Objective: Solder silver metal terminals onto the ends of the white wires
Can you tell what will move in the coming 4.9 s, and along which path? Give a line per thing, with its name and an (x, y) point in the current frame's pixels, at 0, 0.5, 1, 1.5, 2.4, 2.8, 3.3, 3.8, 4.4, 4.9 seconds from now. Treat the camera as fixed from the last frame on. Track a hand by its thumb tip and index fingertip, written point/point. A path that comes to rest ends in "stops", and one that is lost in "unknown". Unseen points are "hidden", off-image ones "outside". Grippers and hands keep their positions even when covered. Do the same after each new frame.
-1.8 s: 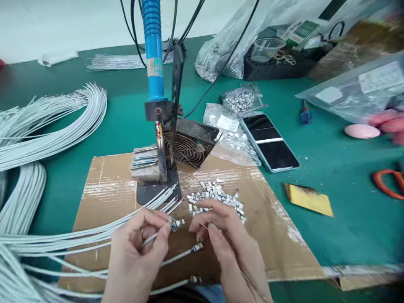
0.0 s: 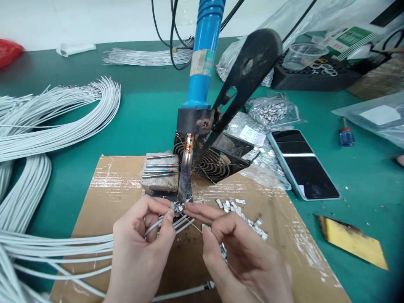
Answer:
thin solder wire: (227, 264) (234, 257) (235, 260) (233, 258) (234, 258) (234, 259) stops
left hand: (177, 215)/(173, 219) (177, 205)/(176, 212) (172, 206)/(172, 213) (176, 206)/(174, 213) (176, 208)/(174, 215) (179, 208)/(177, 215) (177, 207)/(176, 213) (177, 208)/(175, 215) (176, 210)/(174, 216) (172, 208)/(171, 216)
right hand: (204, 223)/(206, 248) (207, 215)/(209, 240) (207, 218)/(210, 244) (206, 217)/(209, 243) (201, 219)/(205, 242) (202, 216)/(208, 242) stops

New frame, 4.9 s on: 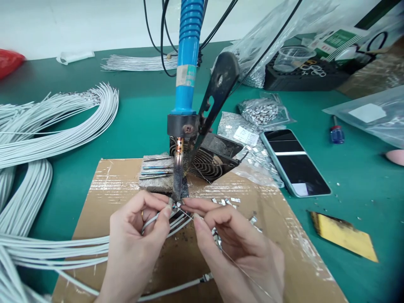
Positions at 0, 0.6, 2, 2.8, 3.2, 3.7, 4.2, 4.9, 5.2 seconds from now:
thin solder wire: (226, 254) (226, 254) (226, 255) (227, 259) (230, 261) (311, 282) (285, 286) outside outside
white wire: (148, 223) (148, 223) (150, 224) (148, 224) (150, 228) (154, 270) (139, 285) (197, 300) (197, 300)
white wire: hidden hidden hidden hidden hidden hidden hidden outside (163, 276)
silver metal terminal: (179, 205) (179, 204) (180, 205) (178, 206) (179, 209) (188, 247) (197, 262) (213, 287) (213, 287)
left hand: (168, 207)/(167, 215) (172, 207)/(171, 214) (171, 206)/(172, 213) (169, 208)/(170, 217) (173, 213)/(171, 221) (180, 249)/(176, 262) (150, 278)/(161, 277) outside (190, 256)/(185, 269)
right hand: (194, 213)/(200, 237) (193, 212)/(199, 236) (194, 215)/(197, 233) (191, 215)/(194, 233) (198, 214)/(201, 229) (306, 256)/(244, 253) (291, 255)/(228, 249) (233, 276)/(235, 288) (233, 269)/(233, 274)

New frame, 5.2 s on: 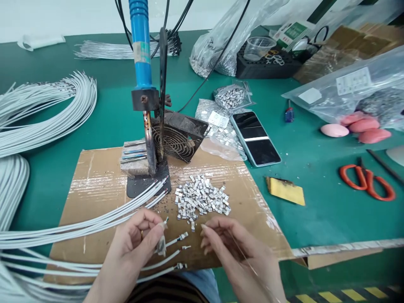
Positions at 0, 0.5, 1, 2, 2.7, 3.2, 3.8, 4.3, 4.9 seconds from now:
thin solder wire: (243, 258) (212, 247) (238, 230) (208, 249) (206, 252) (200, 258) (216, 243) (220, 245) (219, 246)
white wire: (145, 238) (145, 241) (144, 251) (141, 250) (144, 257) (145, 257) (142, 250) stops
silver metal terminal: hidden hidden (201, 207) (166, 231) (169, 245) (170, 234) (181, 230) (173, 228) (174, 231)
left hand: (167, 219)/(165, 232) (168, 224)/(162, 240) (168, 231)/(162, 248) (165, 230)/(158, 248) (170, 236)/(157, 256) (170, 232)/(166, 254) (173, 230)/(161, 242) (174, 230)/(161, 238) (173, 233)/(160, 241)
right hand: (203, 225)/(204, 229) (167, 226)/(162, 225) (193, 208)/(193, 219) (165, 234)/(159, 236) (166, 243)/(164, 253) (170, 232)/(165, 242) (179, 229)/(178, 240) (175, 224)/(172, 233) (175, 230)/(172, 231)

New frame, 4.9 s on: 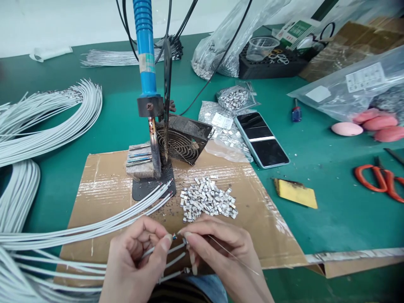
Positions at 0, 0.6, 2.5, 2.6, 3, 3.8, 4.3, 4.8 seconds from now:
thin solder wire: (227, 251) (228, 254) hidden (194, 218) (194, 217) (193, 209) stops
white wire: (149, 252) (151, 253) (140, 212) (140, 212) (140, 207) (137, 198) stops
silver metal terminal: (180, 235) (180, 238) (164, 194) (164, 193) (164, 188) (161, 182) stops
left hand: (180, 237)/(167, 245) (183, 245)/(171, 251) (159, 199)/(156, 206) (159, 199)/(157, 206) (161, 195)/(158, 200) (156, 185)/(153, 189) stops

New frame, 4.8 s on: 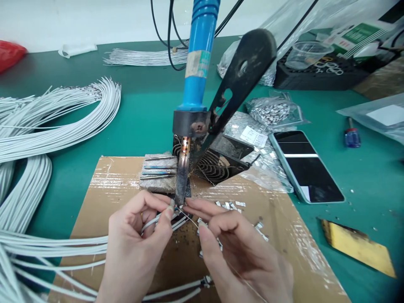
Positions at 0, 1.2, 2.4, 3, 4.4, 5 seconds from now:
right hand: (200, 220)/(204, 245) (198, 220)/(204, 243) (197, 219)/(199, 239) (195, 220)/(198, 238) (192, 220)/(195, 234) (192, 221)/(193, 236)

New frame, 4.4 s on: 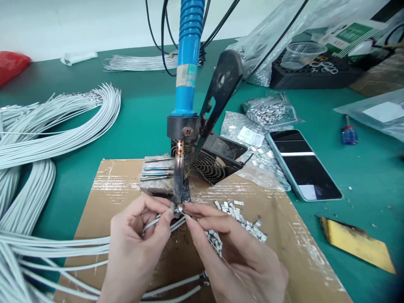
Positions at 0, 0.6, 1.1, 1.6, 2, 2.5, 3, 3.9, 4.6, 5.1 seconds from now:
thin solder wire: (222, 258) (224, 263) (230, 272) (324, 287) outside outside outside outside outside outside
white wire: (149, 225) (148, 225) (152, 237) (146, 273) (156, 284) (156, 284) (156, 284) (156, 284) (156, 284) hidden
white wire: hidden hidden hidden outside outside outside (164, 301) (153, 298) (150, 298) (148, 298)
silver metal terminal: (181, 208) (179, 209) (181, 217) (196, 242) (210, 266) (210, 266) (210, 266) hidden hidden hidden
silver metal terminal: hidden hidden hidden hidden hidden hidden hidden hidden (204, 263) (180, 278)
left hand: (173, 209)/(172, 217) (171, 209)/(170, 217) (175, 219)/(172, 230) (150, 262)/(160, 265) (122, 257)/(132, 242) (121, 254)/(127, 248) unknown
right hand: (190, 219)/(192, 231) (190, 220)/(191, 234) (194, 225)/(195, 244) (331, 249)/(264, 245) (237, 264)/(233, 270) (224, 271)/(222, 273) (224, 277)/(229, 290) (198, 276)/(190, 289) (202, 261)/(198, 275) (179, 280)/(174, 284)

